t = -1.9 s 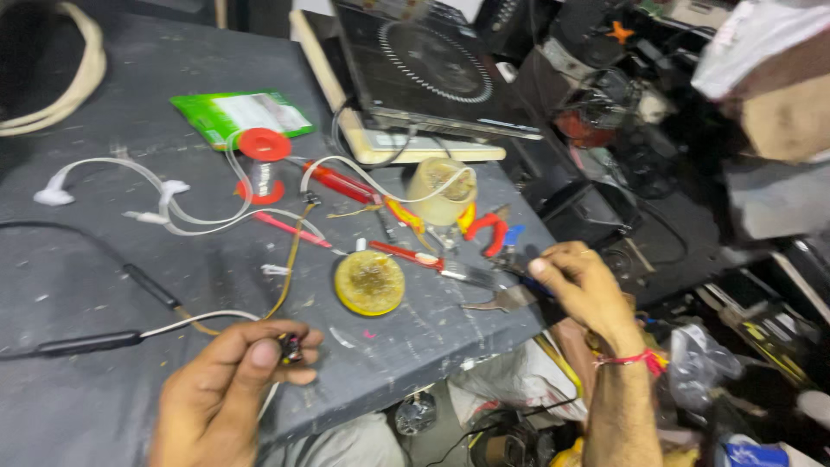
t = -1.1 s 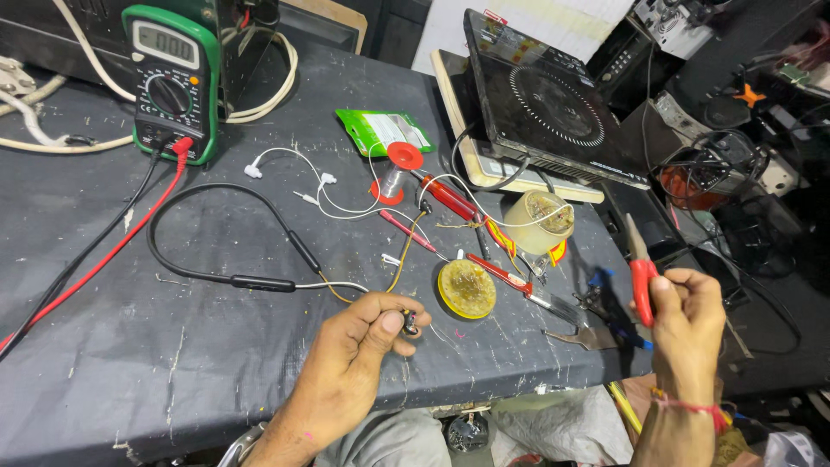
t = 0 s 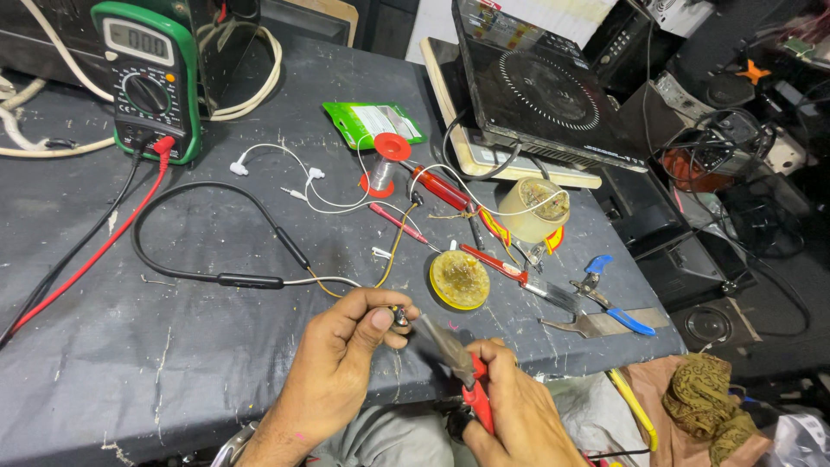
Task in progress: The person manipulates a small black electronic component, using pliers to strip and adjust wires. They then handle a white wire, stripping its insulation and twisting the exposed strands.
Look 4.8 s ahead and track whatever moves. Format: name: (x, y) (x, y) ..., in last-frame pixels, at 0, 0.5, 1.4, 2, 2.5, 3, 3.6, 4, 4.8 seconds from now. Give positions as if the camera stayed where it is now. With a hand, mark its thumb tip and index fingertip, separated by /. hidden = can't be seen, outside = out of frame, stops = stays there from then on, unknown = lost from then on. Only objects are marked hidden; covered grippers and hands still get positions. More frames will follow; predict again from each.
small black earbud on white wire: (399, 317) (399, 318) (400, 322) (396, 319) (400, 330) (401, 335) stops
left hand: (388, 313)/(405, 306) (388, 314)/(408, 307) (393, 318)/(411, 312) (394, 328)/(413, 318) (395, 333)/(417, 332) (394, 335)/(419, 339) (398, 340)/(422, 345) (403, 343)/(421, 336) (398, 337)/(417, 336)
right hand: (476, 424)/(477, 349) (466, 417)/(472, 345) (461, 414)/(468, 346) (463, 421)/(465, 356) (464, 415)/(460, 361) (465, 418)/(460, 364) (467, 421)/(461, 365) stops

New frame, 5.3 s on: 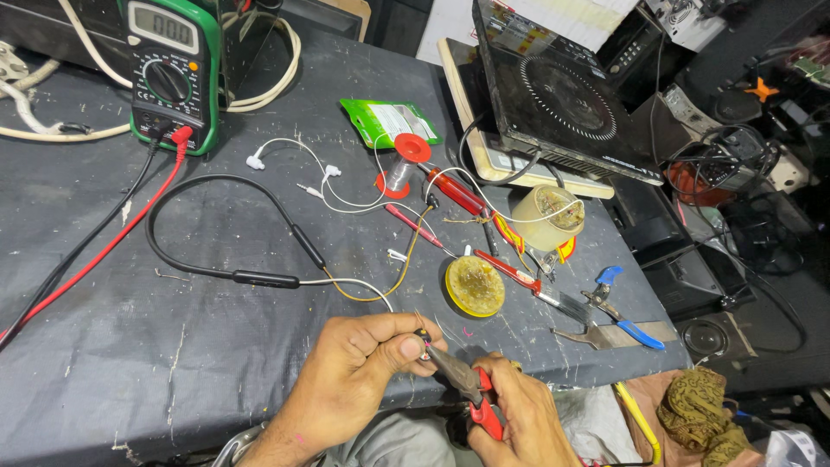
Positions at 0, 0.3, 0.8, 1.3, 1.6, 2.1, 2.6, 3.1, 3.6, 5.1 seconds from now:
red-handled needle-nose pliers: (479, 394) (480, 394) (485, 394) (488, 391) (484, 392) (558, 361) (576, 322) (572, 334) stops
small black earbud on white wire: (423, 340) (422, 342) (426, 343) (427, 341) (425, 337) (415, 320) (412, 311) (409, 314) (412, 320) (426, 342)
left hand: (416, 339)/(436, 338) (416, 340)/(437, 341) (420, 343)/(443, 336) (421, 335)/(438, 336) (417, 334)/(433, 333) (408, 320)/(425, 309) (407, 319)/(420, 300) (405, 319)/(419, 302) (408, 329)/(423, 307) (417, 341)/(433, 325)
right hand: (480, 426)/(478, 375) (481, 429)/(476, 378) (480, 429)/(477, 379) (476, 433)/(473, 374) (479, 433)/(475, 356) (544, 402)/(547, 343) (551, 333)/(578, 309) (447, 395)/(450, 362) (490, 338)/(487, 326) (452, 340)/(453, 332)

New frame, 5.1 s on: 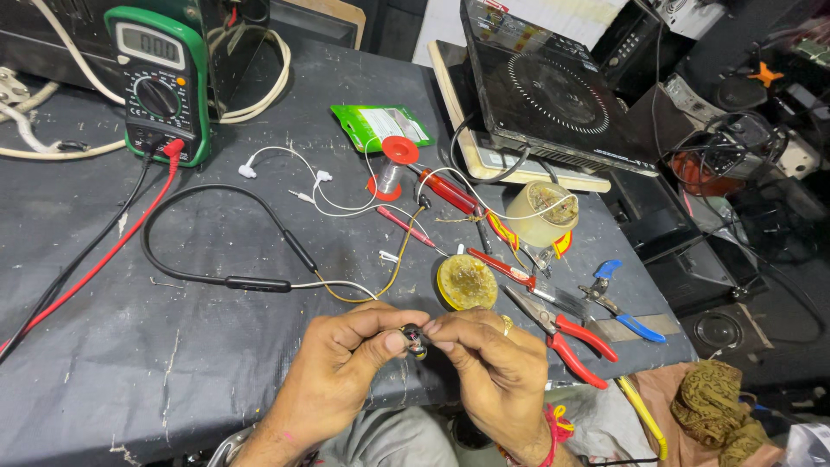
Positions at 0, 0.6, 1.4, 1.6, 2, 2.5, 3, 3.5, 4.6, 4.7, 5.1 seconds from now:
small black earbud on white wire: (414, 339) (418, 338) (415, 327) (413, 319) (417, 327) (422, 337) (426, 340) (422, 331) (426, 338) stops
left hand: (405, 338)/(422, 322) (408, 337)/(424, 321) (408, 331)/(419, 309) (399, 321)/(406, 305) (408, 331)/(411, 317) (413, 339)/(419, 323) (417, 345)/(421, 326) (415, 335)/(418, 319) (411, 345)/(417, 326) stops
right hand: (439, 336)/(439, 328) (439, 334)/(439, 324) (427, 312)/(421, 313) (426, 302)/(419, 306) (430, 311)/(424, 319) (437, 319)/(432, 324) (456, 312)/(448, 313) (438, 331)/(442, 315) (438, 349)/(443, 331) (437, 346)/(440, 329) (434, 346)/(437, 334)

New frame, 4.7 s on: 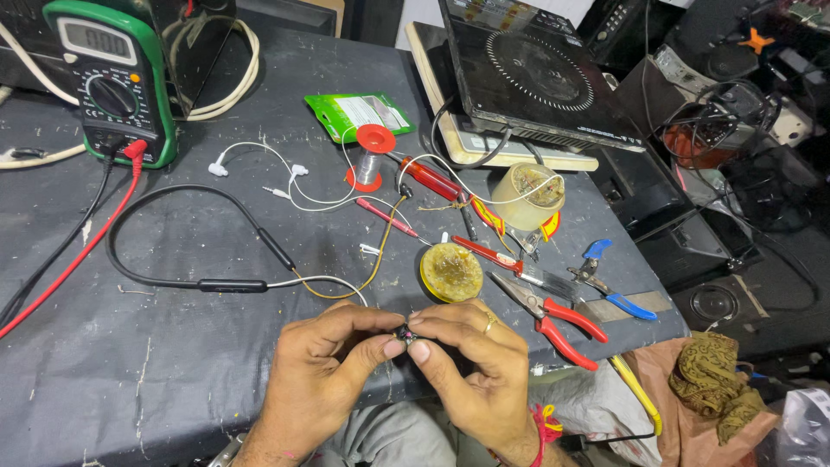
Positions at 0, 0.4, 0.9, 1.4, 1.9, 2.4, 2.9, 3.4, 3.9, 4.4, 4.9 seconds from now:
right hand: (418, 345)/(420, 326) (416, 344)/(418, 332) (435, 331)/(422, 338) (421, 340)/(428, 336) (419, 338)/(423, 329) (417, 349)/(417, 336) (416, 357)/(421, 349) (410, 358)/(420, 348) (425, 349)/(427, 339) (417, 317)/(408, 317) (418, 327)/(411, 314)

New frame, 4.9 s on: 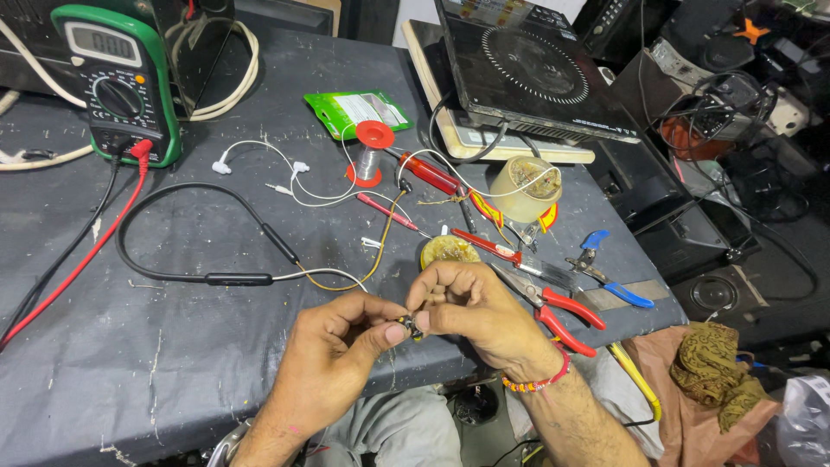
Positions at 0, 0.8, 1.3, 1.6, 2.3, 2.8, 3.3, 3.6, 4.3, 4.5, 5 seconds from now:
small black earbud on white wire: (410, 326) (404, 314) (400, 315) (397, 316) (379, 322) (380, 325) (370, 317) (358, 290) (377, 288) stops
left hand: (401, 330)/(403, 319) (397, 322)/(399, 312) (395, 325)/(399, 289) (393, 324)/(396, 308) (372, 331)/(379, 305) (377, 341)/(383, 310) (367, 333)/(373, 303) (364, 299)/(365, 281) (374, 295)/(372, 275) (374, 295)/(373, 277) (377, 298)/(375, 285)
right hand: (420, 318)/(413, 306) (417, 318)/(412, 303) (409, 330)/(410, 310) (404, 329)/(410, 315) (405, 294)/(407, 277) (400, 297)/(400, 273) (393, 299)/(392, 265) (392, 299)/(395, 261) (394, 304)/(410, 268) (398, 302)/(419, 270) (412, 297)/(439, 265)

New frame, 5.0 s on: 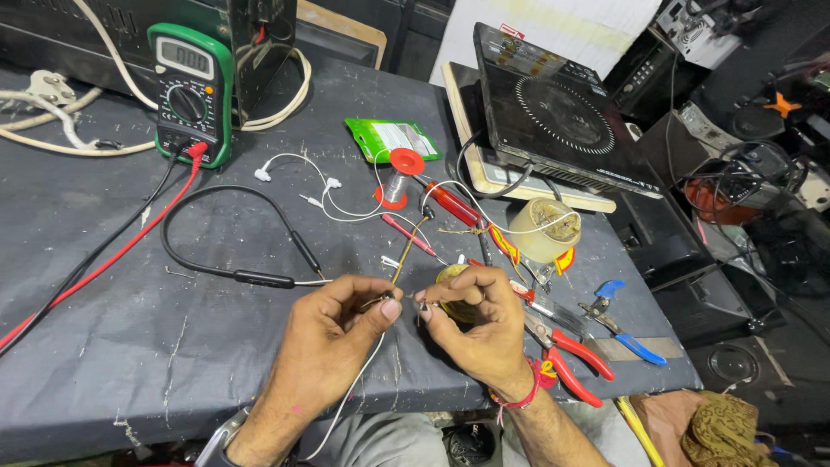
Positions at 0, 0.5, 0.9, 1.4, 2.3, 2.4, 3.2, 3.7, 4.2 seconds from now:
small black earbud on white wire: (392, 297) (407, 304) (412, 305) (412, 304) (382, 318) (384, 318) (395, 313) (404, 312) (389, 319)
left hand: (395, 307)/(394, 295) (400, 305)/(398, 307) (404, 306)/(403, 304) (399, 307)/(401, 305) (396, 315)/(388, 313) (398, 317)/(390, 315) (399, 320)/(392, 309) (402, 312)/(396, 312) (406, 320)/(392, 316)
right hand: (427, 311)/(456, 283) (420, 306)/(446, 282) (417, 305)/(444, 278) (423, 308)/(454, 272) (404, 317)/(406, 306) (407, 317)/(408, 308) (408, 320)/(425, 283) (410, 323)/(420, 306) (407, 323)/(418, 312)

